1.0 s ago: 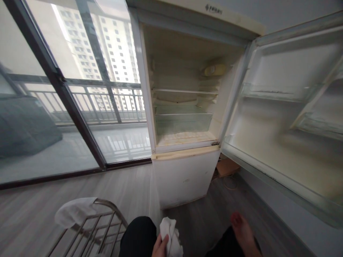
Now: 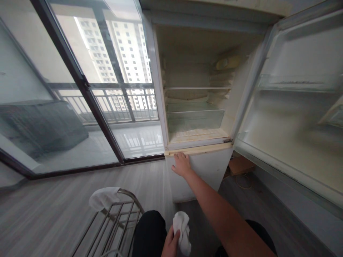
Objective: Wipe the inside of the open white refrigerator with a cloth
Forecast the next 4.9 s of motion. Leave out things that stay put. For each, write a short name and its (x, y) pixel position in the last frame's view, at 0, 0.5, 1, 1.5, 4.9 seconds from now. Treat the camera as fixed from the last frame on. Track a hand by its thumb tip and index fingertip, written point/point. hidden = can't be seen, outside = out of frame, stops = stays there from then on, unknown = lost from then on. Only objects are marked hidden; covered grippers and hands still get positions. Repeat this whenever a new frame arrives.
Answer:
white cloth: (182, 231) (184, 231) (185, 228) outside (189, 177)
small white freezer door: (201, 173) (198, 173) (199, 176) (212, 201) (241, 167)
left hand: (181, 231)/(181, 226) (183, 233)/(184, 230) (181, 231)/(183, 226) outside (185, 171)/(184, 169)
right hand: (172, 166)/(174, 157) (169, 164)/(174, 157) (170, 175)/(174, 167) (202, 227)/(211, 205) (199, 172)/(197, 177)

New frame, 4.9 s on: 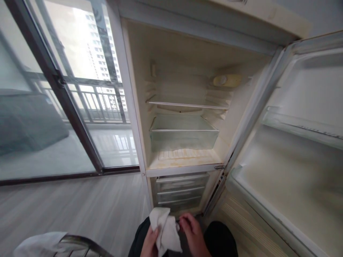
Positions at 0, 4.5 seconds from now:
white cloth: (166, 228) (136, 84)
left hand: (159, 225)/(162, 213) (142, 118)/(131, 112)
right hand: (180, 220)/(178, 224) (123, 83)/(120, 82)

